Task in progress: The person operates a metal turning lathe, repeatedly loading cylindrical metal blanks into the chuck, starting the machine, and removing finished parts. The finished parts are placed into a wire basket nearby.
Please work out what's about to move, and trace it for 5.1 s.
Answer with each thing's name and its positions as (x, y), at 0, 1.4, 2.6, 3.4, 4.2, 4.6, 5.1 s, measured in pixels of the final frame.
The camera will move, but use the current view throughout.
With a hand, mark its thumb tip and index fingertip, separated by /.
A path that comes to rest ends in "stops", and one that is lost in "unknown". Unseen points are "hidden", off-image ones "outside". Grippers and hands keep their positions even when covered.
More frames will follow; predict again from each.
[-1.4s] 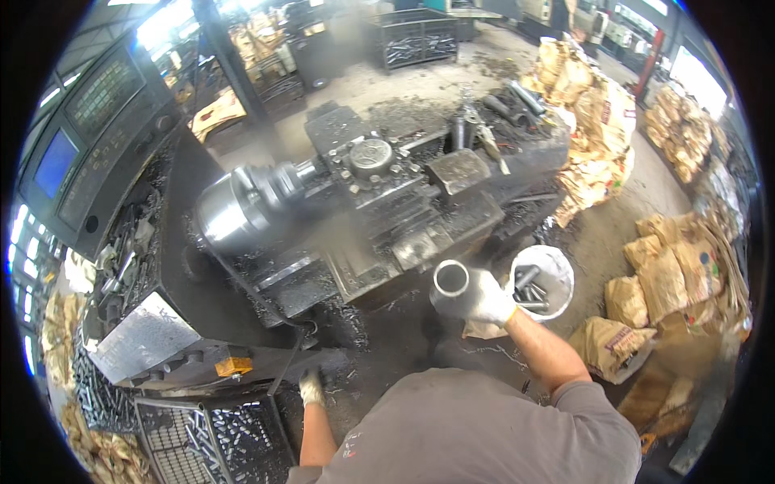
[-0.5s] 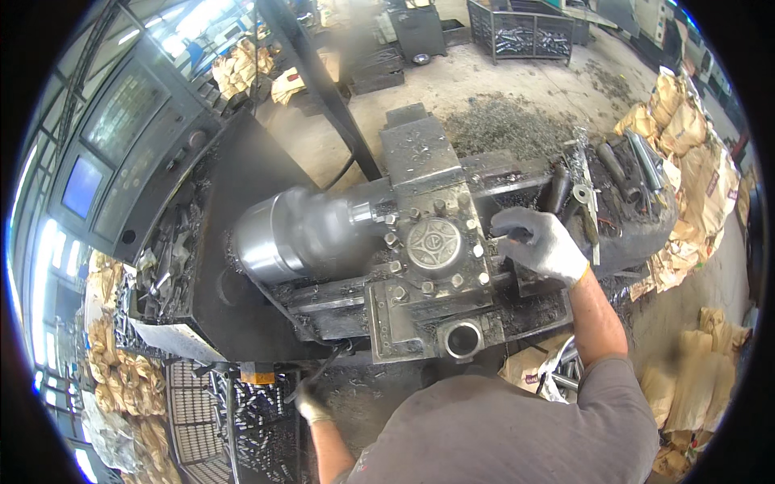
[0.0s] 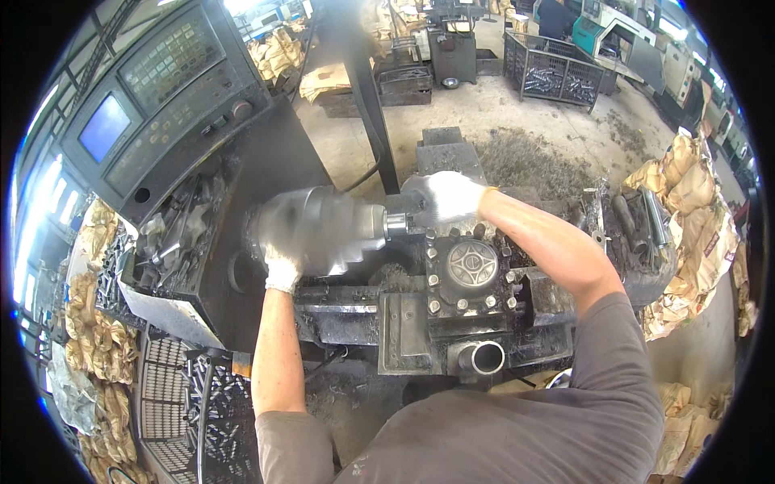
steel tube with flared end: (477, 358) (477, 358) (477, 358) (364, 378) (403, 199) (398, 221) (390, 220)
steel tube with flared end: (397, 223) (423, 355) (540, 423) hidden hidden hidden hidden
split steel sleeve half: hidden (428, 360) (356, 350) (356, 369) (395, 202) hidden hidden
split steel sleeve half: hidden hidden (397, 336) (411, 334) (402, 191) hidden hidden
left hand: (301, 221)/(289, 201) (427, 296)/(458, 273) (343, 324)/(372, 326) (360, 336)/(378, 341) (375, 300)/(369, 278) (273, 376)/(284, 373) (247, 377)/(258, 380)
right hand: (419, 221)/(410, 193) (404, 391)/(418, 354) (532, 450)/(536, 445) (413, 356)/(420, 337) (444, 205)/(435, 180) (414, 244)/(413, 228) (406, 234)/(396, 212)

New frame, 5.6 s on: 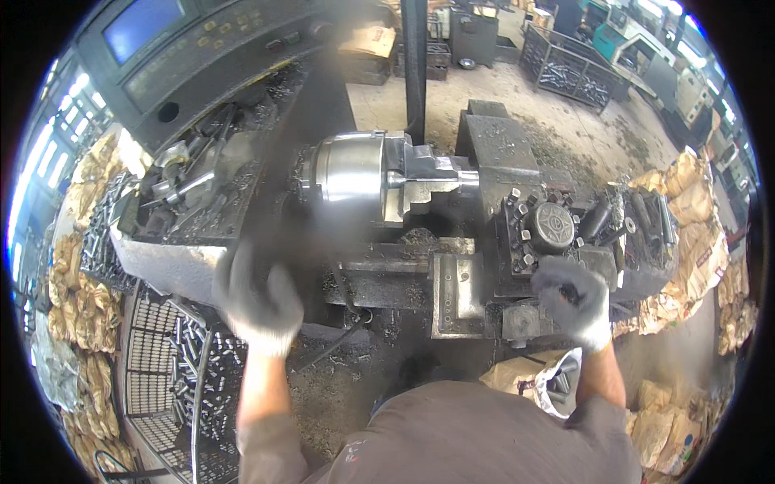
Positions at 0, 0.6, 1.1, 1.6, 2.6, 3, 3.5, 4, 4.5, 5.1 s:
steel tube with flared end: hidden hidden hidden hidden (182, 357) (198, 374) (215, 381) (180, 402) outside hidden
steel tube with flared end: hidden hidden hidden hidden hidden hidden hidden (163, 392) outside hidden
left hand: (269, 268)/(244, 242) (351, 223)/(344, 201) outside outside (200, 457)/(195, 457) (199, 455)/(203, 456) (203, 456)/(205, 455) (203, 452)/(201, 448) outside outside
right hand: (545, 295)/(543, 266) (480, 344)/(475, 326) (348, 469)/(337, 461) outside (196, 378)/(193, 365) (196, 367)/(193, 363) (212, 368)/(210, 366) (177, 390)/(180, 387) outside unknown

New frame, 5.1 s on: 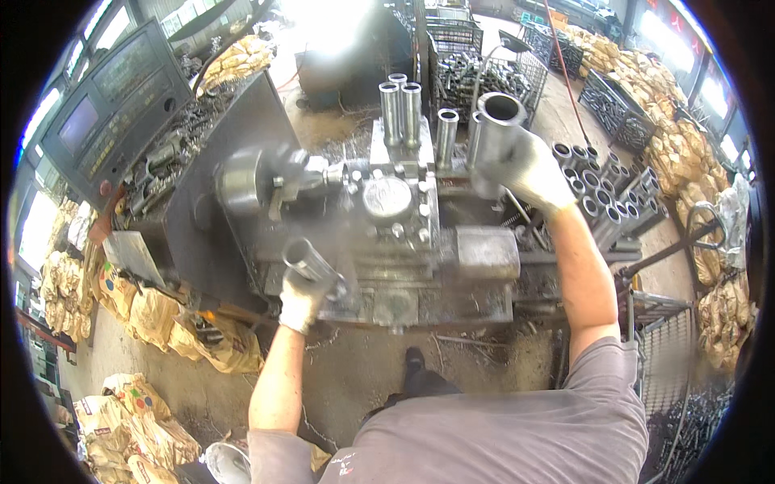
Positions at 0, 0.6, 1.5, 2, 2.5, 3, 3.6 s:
steel tube with flared end: (333, 174) (333, 174) (333, 174) (341, 172) (270, 214) (341, 314) (395, 290)
steel tube with flared end: (314, 267) (348, 276) (344, 269) (344, 269) (344, 269) (344, 269) (325, 244)
steel tube with flared end: (494, 143) (412, 134) (402, 124) stops
split steel sleeve half: hidden hidden hidden hidden (289, 214) (312, 321) (333, 303)
left hand: (335, 280)/(321, 269) (367, 284)/(357, 268) (274, 177)/(256, 149) (276, 181)/(256, 153) (284, 246)/(276, 208) (296, 290)/(314, 293) (346, 255)/(330, 232)
right hand: (480, 174)/(488, 154) (401, 164)/(416, 155) (349, 143)/(350, 132) (364, 199)/(374, 193) (335, 249)/(332, 202) (349, 348)/(359, 335) (405, 338)/(414, 318)

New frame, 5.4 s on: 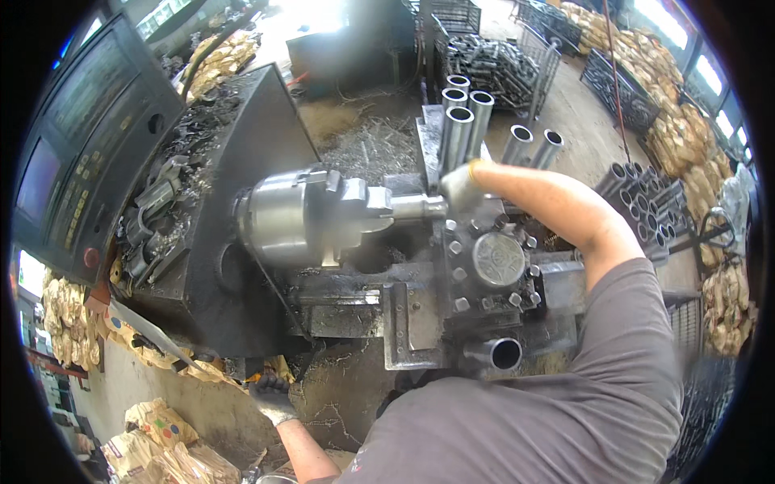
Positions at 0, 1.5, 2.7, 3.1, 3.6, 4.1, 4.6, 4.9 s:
steel tube with flared end: (492, 353) (492, 353) outside outside hidden hidden hidden hidden
left hand: (245, 382)/(262, 379) (327, 385)/(320, 373) outside outside outside unknown
right hand: (425, 231)/(426, 215) (549, 350)/(553, 331) outside outside unknown

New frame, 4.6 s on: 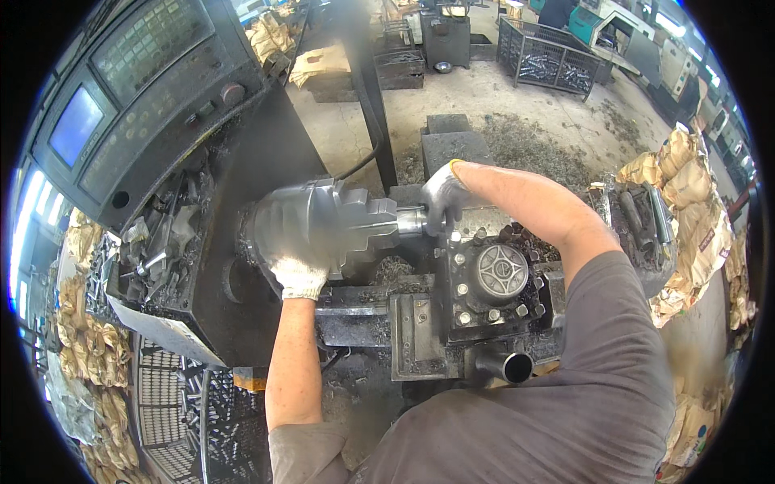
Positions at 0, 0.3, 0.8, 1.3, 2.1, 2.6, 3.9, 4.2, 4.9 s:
steel tube with flared end: (409, 220) (426, 213) (561, 291) (410, 371) hidden hidden hidden hidden hidden
steel tube with flared end: (504, 364) (504, 364) (504, 364) (504, 364) (505, 363) (370, 385) (419, 221) (402, 215) (408, 225)
split steel sleeve half: hidden hidden hidden (419, 376) (391, 381) (359, 372) hidden hidden hidden
split steel sleeve half: hidden hidden hidden (427, 369) (426, 353) (426, 338) hidden hidden hidden
left hand: (321, 229)/(289, 204) (324, 229)/(294, 199) (340, 239)/(301, 199) (410, 354)/(407, 339) (370, 349)/(400, 353) (356, 332)/(375, 335) (273, 390)/(284, 383) (239, 391)/(251, 381) (246, 387)/(247, 385)
right hand: (428, 239)/(426, 232) (457, 232)/(457, 212) (519, 253)/(570, 180) (424, 397)/(440, 381) (488, 364)/(501, 339) (422, 353)/(433, 333) (440, 245)/(432, 222) (420, 247)/(410, 224) (431, 217)/(433, 191)

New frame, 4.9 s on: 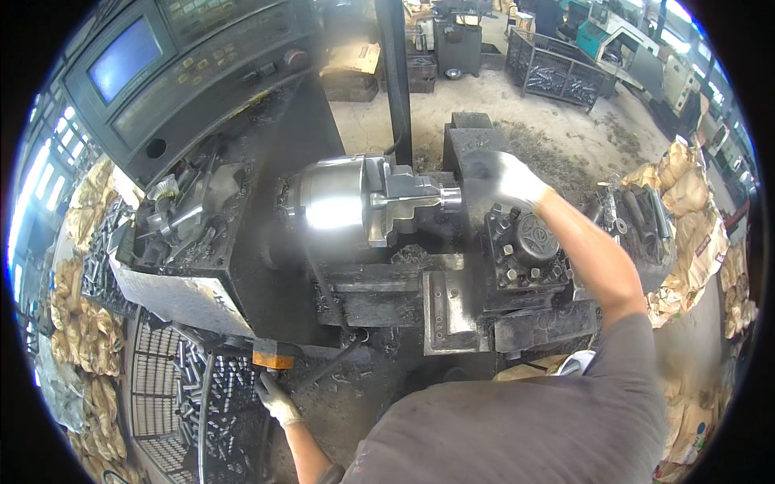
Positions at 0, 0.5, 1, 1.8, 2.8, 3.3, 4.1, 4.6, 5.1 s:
left hand: (261, 372)/(260, 370) (269, 126)/(238, 86) (389, 336)/(381, 334) outside outside outside outside unknown
right hand: (471, 192)/(470, 171) (505, 346)/(504, 331) (464, 380)/(458, 366) outside unknown

